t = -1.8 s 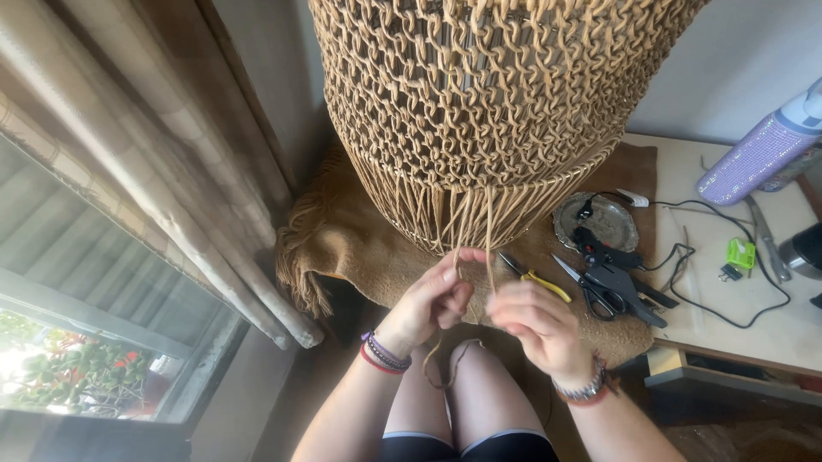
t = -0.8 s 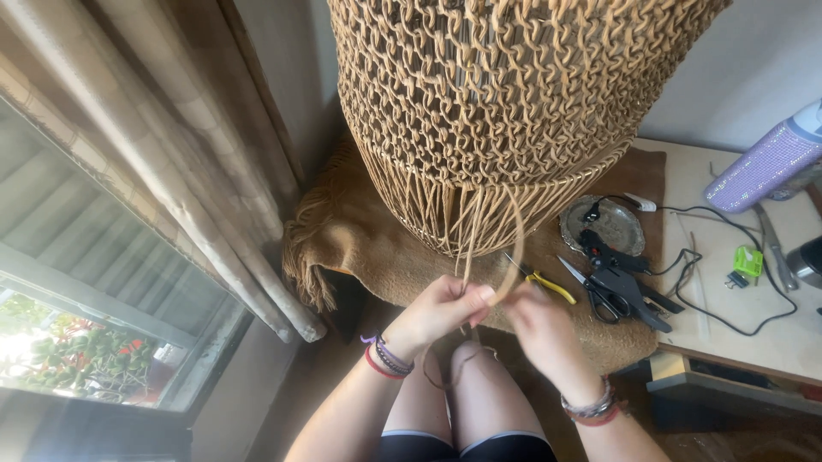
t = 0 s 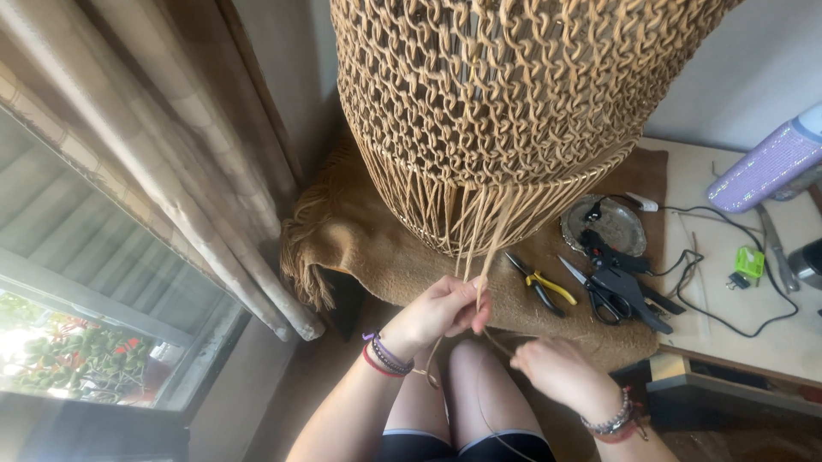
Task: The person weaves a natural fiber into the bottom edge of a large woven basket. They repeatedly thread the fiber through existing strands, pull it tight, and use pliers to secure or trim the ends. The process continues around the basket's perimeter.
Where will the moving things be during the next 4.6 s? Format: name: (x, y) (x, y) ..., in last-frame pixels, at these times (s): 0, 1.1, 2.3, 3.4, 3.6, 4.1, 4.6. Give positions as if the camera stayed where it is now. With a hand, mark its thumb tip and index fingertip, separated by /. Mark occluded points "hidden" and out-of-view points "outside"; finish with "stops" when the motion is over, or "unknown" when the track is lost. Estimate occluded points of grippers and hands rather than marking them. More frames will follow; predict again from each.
tan natural fiber strand: (483, 302) (531, 283) (540, 263) (568, 279) (578, 275) (542, 279) (601, 228)
left hand: (482, 280)/(479, 329) (503, 297)/(483, 300) (459, 282)/(470, 286) (478, 297)/(455, 262) (457, 271)/(451, 271) (477, 285)/(450, 252) (490, 298)/(462, 301)
right hand: (512, 363)/(533, 377) (546, 303)/(512, 313) (544, 282)/(510, 289) (467, 352)/(481, 359) (475, 333)/(478, 310) (530, 175)/(526, 220) (565, 202)/(568, 178)

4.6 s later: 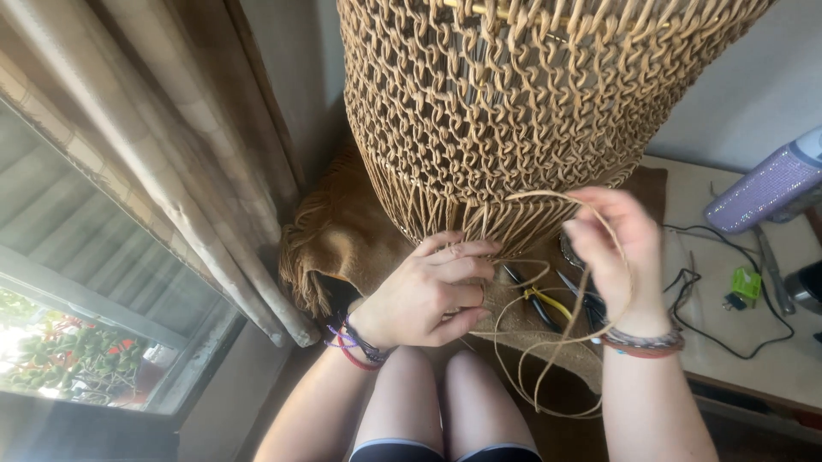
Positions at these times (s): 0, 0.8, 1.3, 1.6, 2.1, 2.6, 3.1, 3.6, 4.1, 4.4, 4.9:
tan natural fiber strand: (604, 244) (564, 225) (621, 250) (516, 270) (556, 281) (520, 307) (587, 269) (607, 240) (625, 228) (594, 280) (564, 283)
left hand: (493, 310)/(464, 312) (478, 232)/(473, 233) (486, 248)/(473, 244) (481, 244)/(472, 241) (476, 242)/(482, 241) (497, 236)/(496, 216) (492, 227)/(495, 213) (489, 231)/(491, 221) (484, 232)/(489, 216) (487, 237)/(487, 221) (491, 233)/(489, 221)
right hand: (569, 217)/(572, 194) (583, 212)/(572, 209) (696, 274)/(676, 276) (519, 214)/(514, 204) (513, 213)/(521, 179) (524, 215)/(520, 197) (518, 207)/(508, 200) (570, 202)/(546, 201) (646, 258)/(646, 251) (509, 202)/(492, 191) (507, 203)/(497, 202)

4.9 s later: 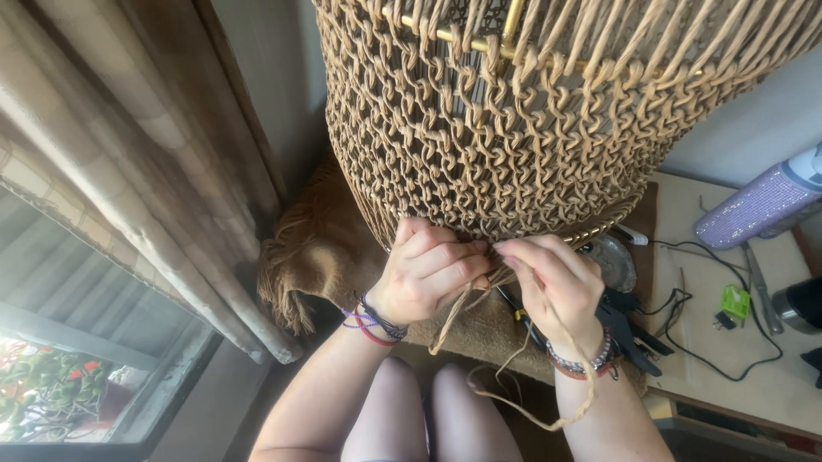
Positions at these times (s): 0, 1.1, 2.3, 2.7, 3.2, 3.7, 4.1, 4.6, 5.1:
tan natural fiber strand: (572, 344) (645, 281) (559, 317) (497, 317) (489, 339) (487, 334) (493, 328) (497, 320) (500, 319)
left hand: (491, 287)/(487, 267) (469, 264)/(482, 261) (472, 259)/(471, 267) (473, 321)/(479, 296) (490, 295)/(499, 328) (485, 312)/(499, 338) (514, 348)/(510, 350) (517, 353)/(515, 337) (501, 351)/(488, 343)
right hand: (507, 249)/(497, 245) (558, 271)/(545, 255) (519, 291)/(504, 309) (479, 329)/(471, 331) (554, 352)/(547, 330) (568, 330)/(535, 337) (568, 306)/(534, 288) (574, 311)/(551, 287) (510, 319)/(501, 316)

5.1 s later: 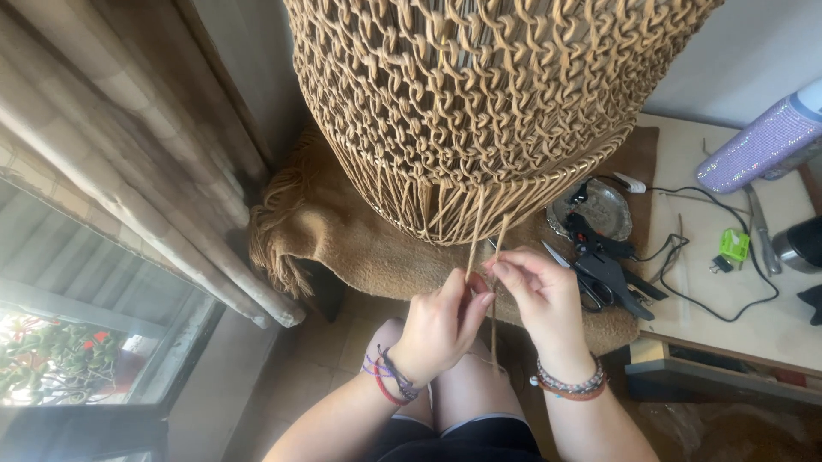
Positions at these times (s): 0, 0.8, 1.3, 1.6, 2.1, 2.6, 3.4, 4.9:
tan natural fiber strand: (485, 267) (468, 270) (456, 264) (454, 259) (451, 271) (456, 276) (462, 242) (467, 233)
yellow and black pliers: (529, 282) (529, 282) (529, 282) (529, 282) (522, 266) (545, 277) (563, 230) (564, 211)
left hand: (487, 298)/(474, 291) (470, 321)/(469, 320) (451, 309)/(439, 320) (459, 282)/(455, 283) (452, 246)/(460, 257) (461, 251)/(468, 262) (468, 252)/(476, 256) (473, 242)/(477, 247)
right hand: (495, 265)/(487, 264) (467, 261)/(459, 251) (461, 235)/(457, 231) (462, 230)/(452, 223) (524, 275)/(544, 257) (548, 305)/(558, 300) (611, 279)/(613, 249) (641, 242)/(632, 240)

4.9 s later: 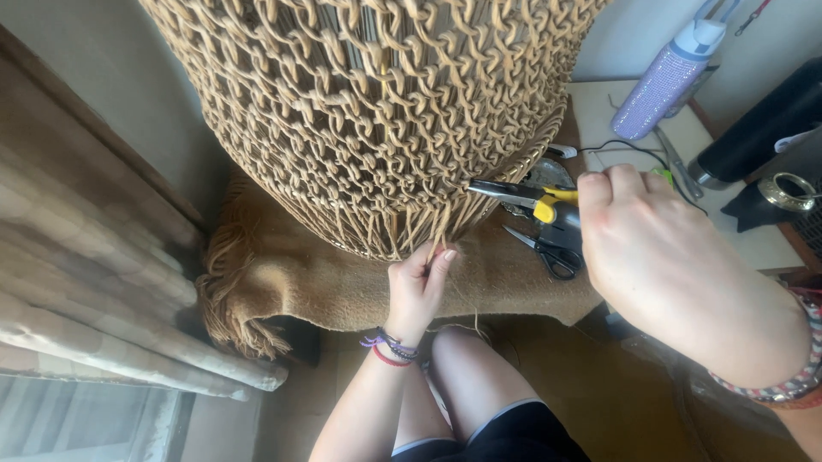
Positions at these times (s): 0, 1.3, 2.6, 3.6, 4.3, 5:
tan natural fiber strand: (441, 246) (440, 236) (449, 266) (500, 268) (515, 275) (522, 287)
yellow and black pliers: (542, 207) (509, 216) (510, 249) (535, 278) stops
left hand: (450, 254)/(453, 257) (436, 243)/(462, 235) (455, 279)/(476, 289) (458, 268)/(482, 255) (497, 278)/(471, 284) (490, 232)/(491, 225)
right hand: (616, 215)/(606, 215) (518, 213)/(514, 196) (517, 268)/(525, 253) (568, 285)/(570, 311) (567, 223)/(538, 238) (597, 328)/(581, 351)

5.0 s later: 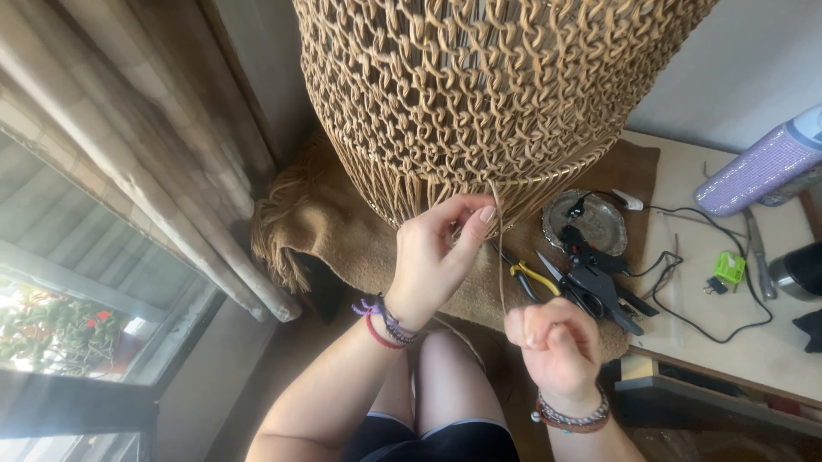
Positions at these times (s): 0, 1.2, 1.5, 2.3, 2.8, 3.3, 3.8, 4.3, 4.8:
tan natural fiber strand: (501, 269) (471, 262) (453, 274) (468, 285) (471, 287) (470, 277) (472, 290) (473, 297) (464, 297)
left hand: (488, 212)/(494, 209) (495, 211)/(501, 228) (504, 214)/(506, 220) (499, 215)/(501, 223) (502, 214)/(502, 225) (501, 214)/(503, 224) (491, 221)/(499, 223) (499, 219)/(502, 226) (496, 217)/(497, 226)
right hand: (554, 326)/(534, 344) (484, 245)/(470, 249) (483, 232)/(481, 226) (470, 277)/(468, 258) (474, 274)/(473, 279) (476, 296)/(471, 308) (477, 348)/(486, 371) (478, 343)/(479, 363) (464, 329)/(467, 332)

